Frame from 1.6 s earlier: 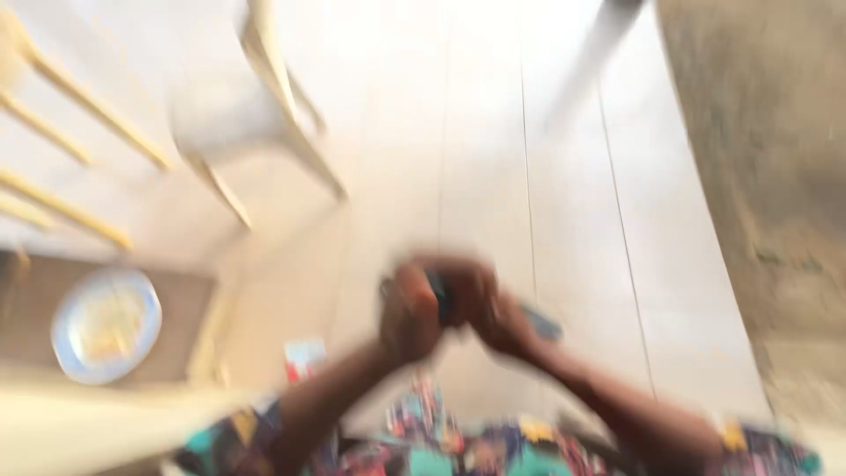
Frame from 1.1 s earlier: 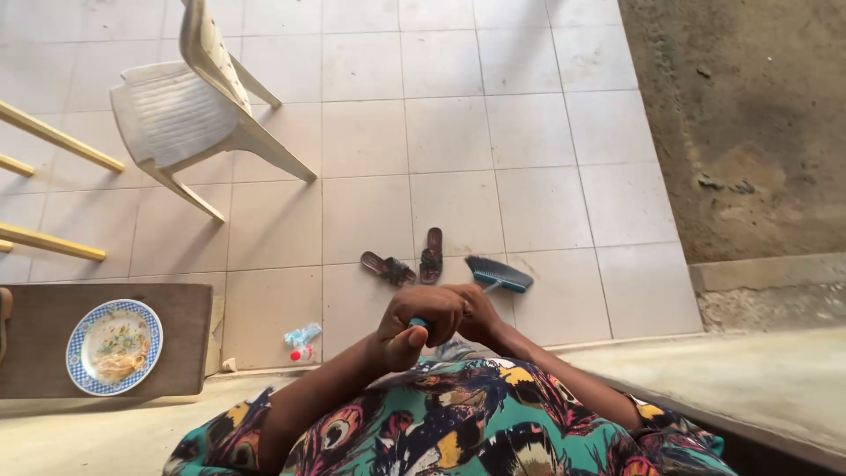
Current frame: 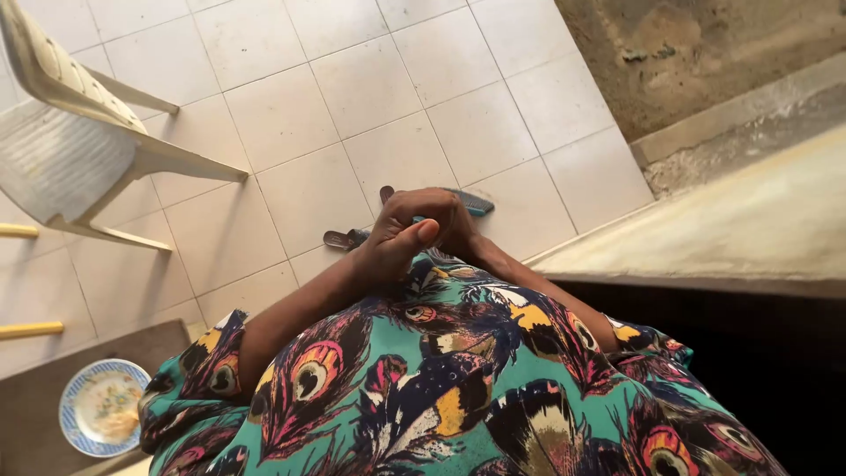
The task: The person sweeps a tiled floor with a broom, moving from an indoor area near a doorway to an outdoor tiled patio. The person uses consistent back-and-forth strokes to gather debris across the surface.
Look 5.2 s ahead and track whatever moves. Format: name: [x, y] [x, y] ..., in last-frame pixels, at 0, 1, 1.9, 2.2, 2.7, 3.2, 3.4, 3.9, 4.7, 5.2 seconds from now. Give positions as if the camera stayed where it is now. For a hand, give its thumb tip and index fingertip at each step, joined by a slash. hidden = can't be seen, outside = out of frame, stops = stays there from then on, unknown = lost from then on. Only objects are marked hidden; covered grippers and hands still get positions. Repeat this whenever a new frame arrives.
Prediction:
blue broom with silver handle: [465, 206] [482, 225] [504, 218] [507, 226] [514, 236] [507, 231] [505, 229] [517, 218] [486, 186] [435, 168]
left hand: [431, 224]/[424, 240] [464, 284]/[457, 271] [557, 310]/[530, 286] [570, 321]/[547, 293] [588, 337]/[560, 301] [589, 326]/[559, 294] [580, 319]/[553, 292] [568, 254]/[535, 249] [498, 223]/[484, 225] [380, 188]/[395, 204]
right hand: [409, 215]/[420, 214] [449, 262]/[450, 248] [485, 250]/[490, 248] [517, 289]/[510, 248] [525, 292]/[519, 254] [520, 288]/[515, 262] [523, 286]/[513, 257] [483, 226]/[482, 210] [479, 224]/[475, 204] [421, 219]/[429, 193]

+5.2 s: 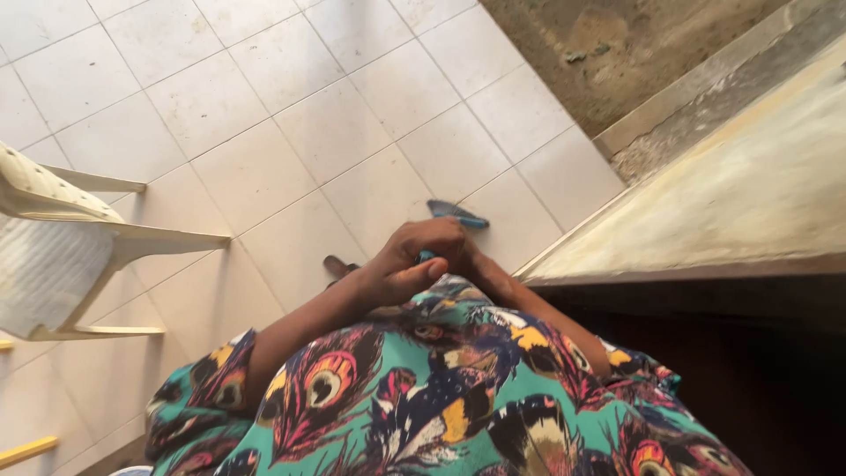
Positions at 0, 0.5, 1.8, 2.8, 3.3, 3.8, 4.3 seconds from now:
blue broom with silver handle: [455, 218] [405, 211] [361, 194] [357, 192] [371, 195] [375, 171] [383, 208]
left hand: [442, 267]/[443, 271] [366, 252]/[374, 253] [317, 242]/[333, 241] [318, 244]/[327, 245] [330, 262]/[337, 257] [316, 226]/[327, 223] [345, 257]/[354, 251]
right hand: [438, 261]/[440, 235] [408, 247]/[410, 239] [337, 231]/[355, 237] [344, 227]/[353, 233] [356, 225]/[375, 233] [356, 191]/[370, 204] [358, 236]/[365, 245]

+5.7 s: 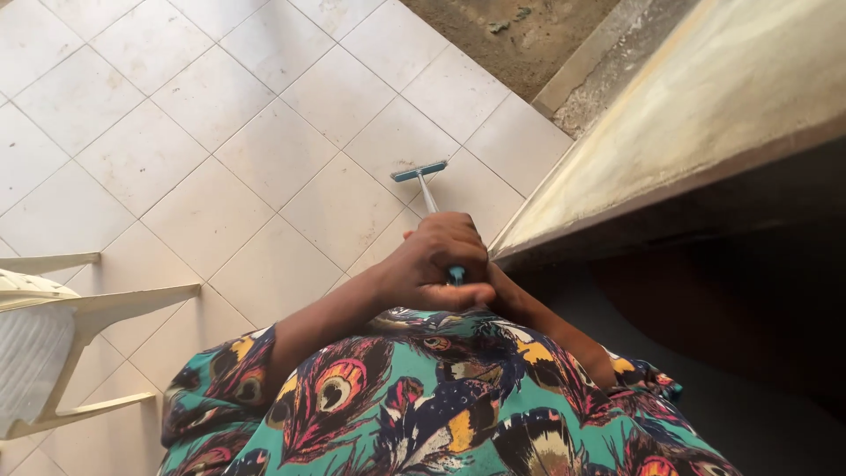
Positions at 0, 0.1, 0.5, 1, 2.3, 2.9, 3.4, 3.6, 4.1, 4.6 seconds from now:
blue broom with silver handle: [428, 197] [429, 212] [409, 283] [398, 222] [386, 255] [395, 307] [367, 248] [367, 266] [371, 284] [375, 232]
left hand: [488, 290]/[463, 275] [490, 340]/[460, 321] [478, 395]/[455, 377] [441, 340]/[426, 327] [490, 460]/[506, 417] [523, 454]/[516, 414] [472, 406]/[459, 377] [469, 475]/[476, 421] [439, 426]/[464, 374] [436, 359]/[426, 339]
right hand: [439, 260]/[416, 227] [433, 282]/[414, 256] [426, 329]/[420, 296] [402, 284]/[406, 266] [423, 291]/[413, 277] [433, 359]/[425, 341] [399, 285]/[391, 279] [402, 315]/[394, 303] [392, 315]/[394, 302] [400, 264]/[390, 256]

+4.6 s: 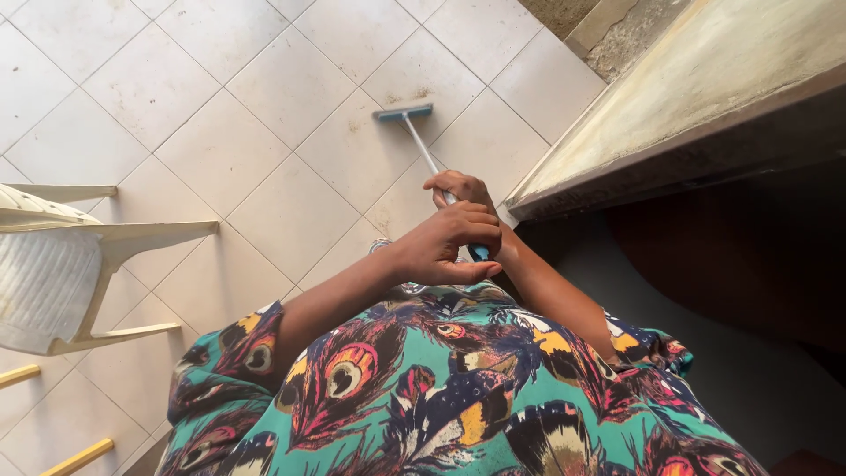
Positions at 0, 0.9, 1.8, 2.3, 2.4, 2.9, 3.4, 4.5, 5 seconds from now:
blue broom with silver handle: [423, 151] [469, 164] [504, 185] [522, 162] [521, 171] [529, 180] [564, 132] [619, 79] [594, 55]
left hand: [497, 273]/[482, 256] [498, 300]/[488, 289] [516, 311]/[512, 303] [544, 331]/[527, 299] [542, 348]/[522, 314] [533, 294]/[523, 286] [564, 256]/[559, 252] [666, 190]/[642, 171] [633, 140]/[607, 139]
right hand: [440, 193]/[431, 184] [459, 213]/[455, 206] [488, 224]/[484, 218] [499, 206]/[496, 200] [498, 219]/[494, 211] [500, 215]/[499, 206] [528, 184]/[522, 172] [568, 144]/[563, 136] [559, 111]/[554, 106]

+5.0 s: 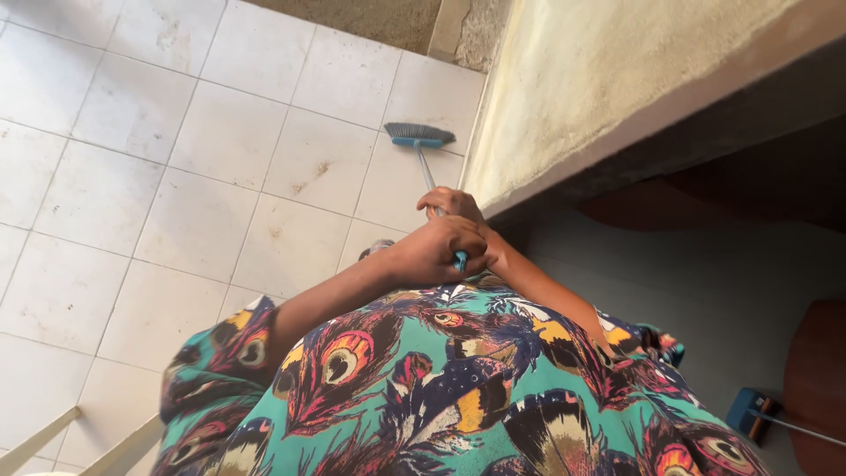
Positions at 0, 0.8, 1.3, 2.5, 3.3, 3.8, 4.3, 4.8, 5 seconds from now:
blue broom with silver handle: [426, 169] [405, 162] [402, 178] [445, 185] [418, 93] [407, 91] [390, 66] [377, 101] [373, 92]
left hand: [489, 268]/[468, 268] [466, 253]/[447, 253] [485, 333]/[461, 308] [525, 297]/[515, 286] [463, 206]/[451, 203] [447, 178]/[428, 182] [426, 160]/[405, 158] [429, 198]/[403, 199] [417, 184]/[403, 185]
right hand: [428, 208]/[421, 205] [411, 200]/[405, 200] [411, 222]/[406, 208] [460, 218]/[452, 211] [423, 147]/[414, 143] [406, 152]/[401, 151] [394, 127]/[386, 126] [390, 170]/[382, 167] [382, 150]/[376, 150]

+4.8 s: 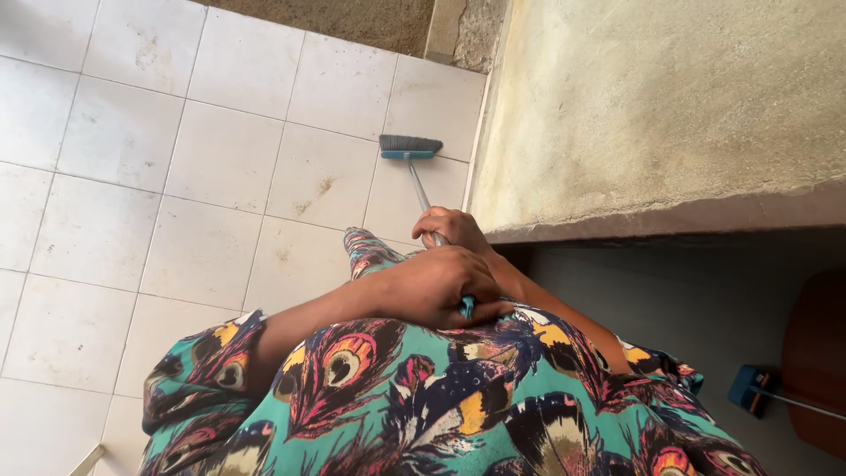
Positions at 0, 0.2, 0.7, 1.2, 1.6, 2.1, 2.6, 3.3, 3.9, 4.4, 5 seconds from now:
blue broom with silver handle: [419, 186] [410, 170] [415, 160] [411, 165] [423, 141] [471, 149] [464, 98] [430, 132] [400, 91] [391, 123] [402, 126]
left hand: [500, 321]/[469, 315] [477, 288]/[460, 287] [502, 315]/[490, 304] [472, 279]/[452, 277] [496, 284]/[483, 269] [537, 258]/[520, 255] [518, 207]/[497, 210] [517, 238]/[506, 235] [494, 219]/[489, 216] [482, 213]/[466, 216] [496, 227]/[477, 230]
right hand: [426, 238]/[418, 235] [414, 214]/[408, 214] [424, 212]/[416, 210] [415, 208]/[406, 206] [433, 188]/[425, 183] [472, 192]/[466, 185] [458, 156]/[451, 153] [439, 185]/[428, 180] [413, 154]/[403, 151] [406, 170]/[400, 161] [421, 184]/[413, 169]

